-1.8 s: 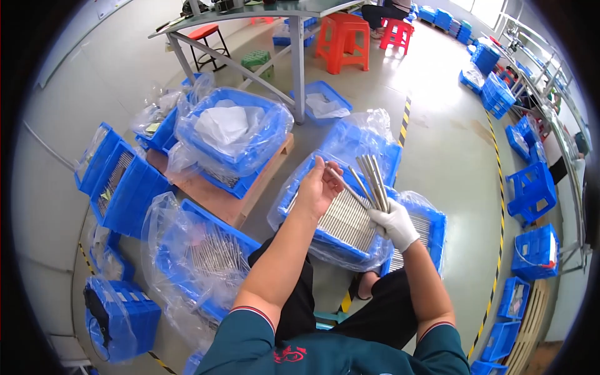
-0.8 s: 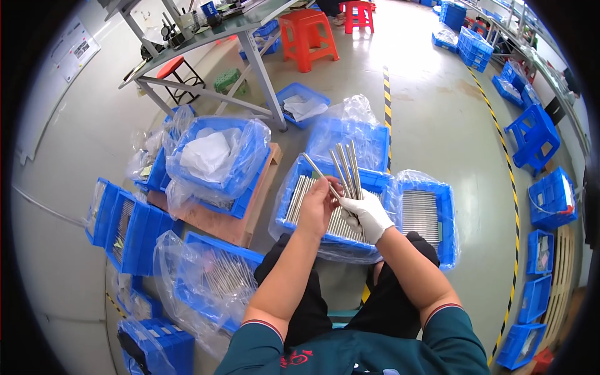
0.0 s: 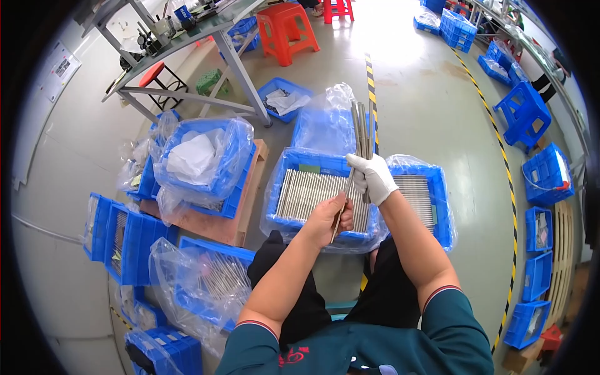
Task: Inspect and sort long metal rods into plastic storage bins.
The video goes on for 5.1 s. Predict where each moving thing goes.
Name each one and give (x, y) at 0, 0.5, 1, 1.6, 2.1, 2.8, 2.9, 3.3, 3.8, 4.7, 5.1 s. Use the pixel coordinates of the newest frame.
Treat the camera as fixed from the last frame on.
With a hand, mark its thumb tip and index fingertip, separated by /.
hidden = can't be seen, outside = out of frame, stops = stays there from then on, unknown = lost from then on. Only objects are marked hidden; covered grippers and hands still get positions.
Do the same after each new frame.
bundle of long metal rods: (360, 150) (403, 138) (334, 163) (332, 178) (330, 172) (327, 170) (331, 161) (351, 176) (345, 175) (326, 180) (325, 180)
left hand: (342, 192)/(350, 208) (332, 196)/(338, 209) (345, 205)/(346, 212) (283, 173)/(300, 175) (311, 178)/(322, 176) (307, 180)/(317, 185) (314, 184)/(320, 190) (342, 186)/(349, 201) (335, 187)/(344, 204) (284, 174)/(301, 174) (288, 174)/(301, 172)
right hand: (349, 157)/(354, 165) (387, 137)/(390, 148) (331, 174)/(337, 179) (333, 197)/(337, 195) (328, 186)/(328, 182) (327, 179)/(328, 180) (331, 171)/(333, 171) (344, 158)/(349, 168) (340, 166)/(345, 174) (339, 192)/(340, 193) (338, 191)/(339, 190)

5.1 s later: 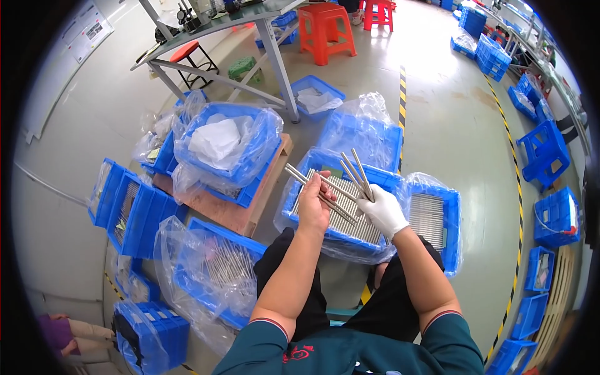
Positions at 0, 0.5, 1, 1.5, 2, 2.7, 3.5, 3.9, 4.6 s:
bundle of long metal rods: (349, 187) (351, 188) (347, 193) (346, 193) (369, 213) (352, 200) (334, 199) (345, 201) (343, 197)
left hand: (314, 174)/(327, 174) (334, 179)/(347, 183) (335, 182)/(347, 186) (337, 185)/(345, 194) (367, 207)/(368, 223) (347, 195)/(357, 211) (312, 176)/(328, 182) (337, 184)/(350, 189) (339, 184)/(348, 194)
right hand: (360, 199)/(361, 199) (358, 195)/(359, 194) (351, 195)/(351, 196) (355, 183)/(355, 188) (385, 156)/(387, 168) (352, 181)/(352, 188) (358, 200)/(360, 201) (352, 194)/(351, 185) (357, 190)/(354, 187)

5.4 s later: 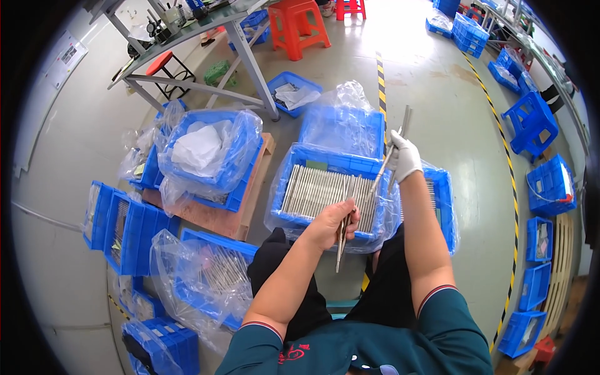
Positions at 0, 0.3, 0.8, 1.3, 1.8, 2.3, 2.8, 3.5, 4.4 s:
bundle of long metal rods: (344, 219) (347, 207) (312, 197) (322, 197) (328, 196) (319, 197) (320, 199) (337, 208) (331, 206)
left hand: (349, 198)/(354, 217) (337, 186)/(350, 203) (297, 172)/(313, 178) (315, 176)/(330, 179) (325, 178)/(339, 185) (305, 175)/(322, 180) (310, 179)/(325, 184) (337, 187)/(342, 201) (325, 182)/(336, 195)
right hand: (389, 132)/(391, 145) (346, 167)/(350, 178) (339, 185)/(345, 195) (337, 189)/(331, 177) (336, 187)/(331, 178) (332, 194)/(330, 197) (330, 194)/(330, 199) (341, 167)/(342, 177) (338, 174)/(341, 179)

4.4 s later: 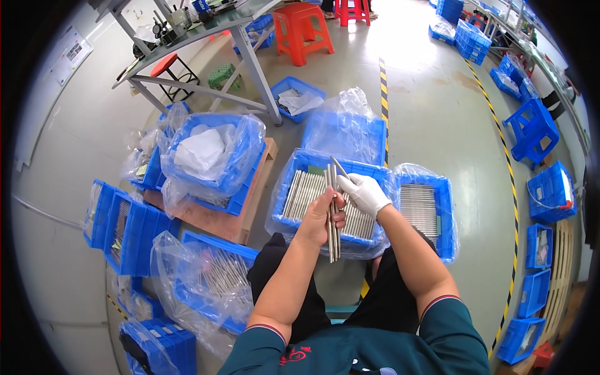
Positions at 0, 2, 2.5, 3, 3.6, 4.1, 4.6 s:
bundle of long metal rods: (333, 212) (325, 201) (321, 201) (347, 221) (326, 195) (349, 177) (324, 203)
left hand: (327, 188)/(338, 201) (316, 182)/(328, 190) (325, 187)/(332, 197) (352, 205)/(353, 219) (319, 180)/(329, 191) (348, 194)/(352, 205) (358, 208)/(359, 217)
right hand: (340, 180)/(343, 185) (335, 198)/(333, 211) (341, 179)/(340, 194) (379, 151)/(378, 167) (337, 198)/(340, 210) (355, 197)/(362, 197) (340, 202)/(338, 195)

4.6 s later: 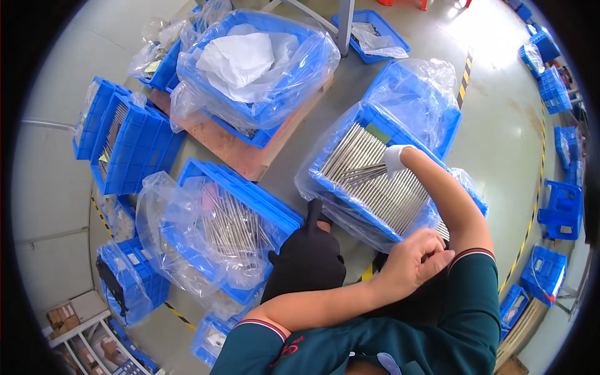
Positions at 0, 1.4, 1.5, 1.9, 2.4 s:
bundle of long metal rods: (367, 172) (349, 164) (344, 161) hidden hidden
left hand: (446, 254)/(436, 255) (435, 252)/(428, 255) (434, 253)/(426, 256) (431, 253)/(425, 257) (422, 233)/(421, 246)
right hand: (387, 181)/(385, 170) (352, 162)/(351, 159) (344, 160)/(344, 158) (333, 154)/(334, 156) (445, 181)/(444, 180)

